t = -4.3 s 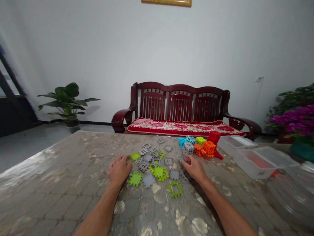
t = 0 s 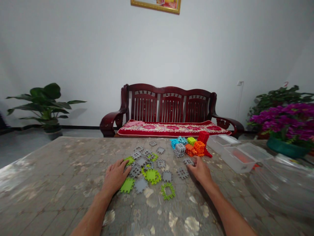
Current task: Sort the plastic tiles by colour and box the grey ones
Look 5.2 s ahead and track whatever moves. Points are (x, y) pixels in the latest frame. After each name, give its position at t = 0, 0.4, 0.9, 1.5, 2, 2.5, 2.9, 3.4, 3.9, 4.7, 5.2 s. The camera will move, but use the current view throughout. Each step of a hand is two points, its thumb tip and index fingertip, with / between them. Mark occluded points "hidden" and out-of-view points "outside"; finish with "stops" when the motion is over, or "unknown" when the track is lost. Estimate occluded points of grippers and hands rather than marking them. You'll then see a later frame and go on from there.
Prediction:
grey perforated tile: (188, 162) (184, 146) (188, 146) (180, 146) stops
grey lattice tile: (183, 173) (183, 173) (183, 173) (189, 166) (194, 162) (194, 162) (194, 162) (194, 162) (194, 162) hidden hidden
solid grey tile: (167, 176) (167, 176) (167, 176) (167, 176) (167, 176) (167, 174) (170, 171) (176, 169) (177, 169) (193, 162) (195, 162)
right hand: (190, 164)/(192, 157) (183, 147)/(188, 140) (185, 148)/(188, 143) (189, 169)/(189, 163) (183, 173)/(179, 166) (172, 179)/(169, 174) (172, 175)/(171, 168) (182, 162)/(178, 162) (178, 173)/(177, 162) (193, 164)/(196, 157) (180, 168)/(178, 160)

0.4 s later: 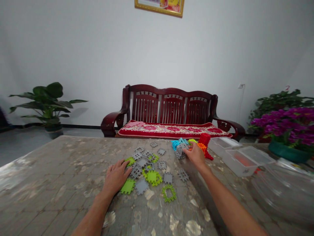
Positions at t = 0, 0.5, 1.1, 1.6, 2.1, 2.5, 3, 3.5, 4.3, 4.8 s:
grey lattice tile: (183, 176) (183, 176) (190, 169) (196, 164) (196, 164) (196, 164) (196, 164) (196, 164) hidden hidden
solid grey tile: (168, 178) (168, 178) (168, 178) (168, 178) (168, 176) (171, 173) (177, 170) (178, 170) (194, 164) (196, 164)
right hand: (184, 148)/(189, 142) (186, 150)/(189, 145) (190, 171)/(190, 165) (184, 175)/(180, 168) (173, 181)/(169, 175) (173, 176)/(172, 170) (183, 163)/(179, 163) (179, 175)/(178, 164) (194, 167)/(197, 159) (181, 169)/(179, 162)

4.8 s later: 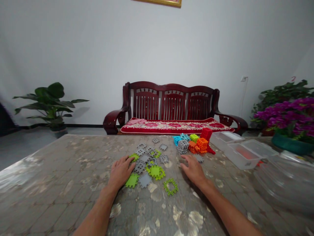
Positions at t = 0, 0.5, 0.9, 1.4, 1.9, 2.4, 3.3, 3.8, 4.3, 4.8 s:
grey window tile: (164, 159) (164, 159) (177, 162) (177, 161) (182, 155) (198, 157) (194, 144) (185, 141) stops
grey frame tile: hidden hidden hidden (157, 150) (157, 150) (157, 150) (157, 150) (157, 150) (160, 150) (182, 157)
right hand: (184, 164)/(181, 157) (165, 163)/(163, 159) (180, 156)/(178, 155) (177, 164)/(177, 159) (184, 159)/(185, 151) (199, 158)/(202, 151) (193, 146)/(201, 139) (185, 142)/(189, 135) (163, 156)/(162, 147) (179, 160)/(180, 149)

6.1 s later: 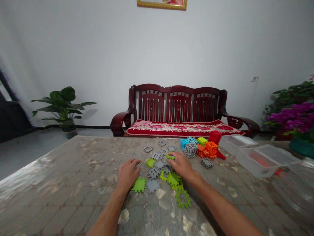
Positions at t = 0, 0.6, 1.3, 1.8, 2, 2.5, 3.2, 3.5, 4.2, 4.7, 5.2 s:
grey slotted tile: (157, 157) (156, 154) (189, 169) (189, 168) (192, 153) (193, 144) stops
grey grid tile: hidden hidden (162, 158) (162, 158) (162, 158) (162, 158) (162, 158) (162, 158) (167, 154) (186, 169) (187, 170)
green frame tile: (170, 157) (170, 157) (170, 157) (170, 157) (170, 157) (170, 157) (171, 157) (171, 157) (174, 160) (176, 162) (176, 162)
right hand: (170, 161)/(167, 156) (159, 155)/(155, 151) (196, 171)/(191, 163) (193, 173)/(191, 162) (195, 159)/(196, 149) (195, 146)/(198, 140) (170, 161)/(168, 161) (171, 159)/(169, 156) (168, 156)/(166, 154) (190, 167)/(187, 160) (192, 175)/(188, 162)

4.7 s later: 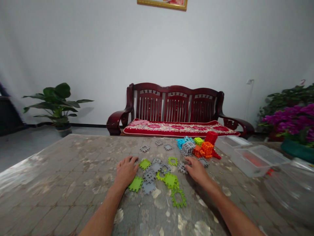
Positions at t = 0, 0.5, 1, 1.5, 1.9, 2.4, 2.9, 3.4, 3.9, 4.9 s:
grey grid tile: (183, 168) (183, 169) (184, 169) (191, 144) (189, 142) (188, 145) stops
solid grey tile: (156, 167) (156, 167) (156, 167) (156, 167) (156, 167) (156, 167) (156, 167) (158, 167) (186, 170) (197, 159)
right hand: (186, 166)/(183, 159) (188, 174)/(184, 161) (189, 175)/(185, 165) (194, 147)/(196, 139) (192, 145)/(194, 138) (161, 166)/(160, 157) (160, 169)/(155, 161) (159, 165)/(155, 164) (194, 173)/(185, 166) (198, 166)/(200, 155)

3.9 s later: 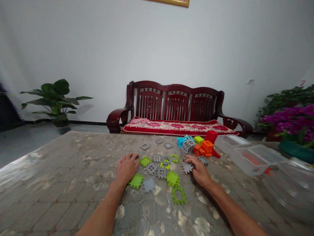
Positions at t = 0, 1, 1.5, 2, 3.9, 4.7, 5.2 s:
solid grey tile: (187, 168) (197, 158) (204, 159) (204, 159) (206, 152) (192, 142) (191, 142)
right hand: (194, 171)/(185, 164) (198, 164)/(200, 153) (205, 162)/(208, 153) (202, 164)/(209, 154) (206, 154)/(214, 148) (190, 146)/(198, 137) (185, 156)/(181, 152)

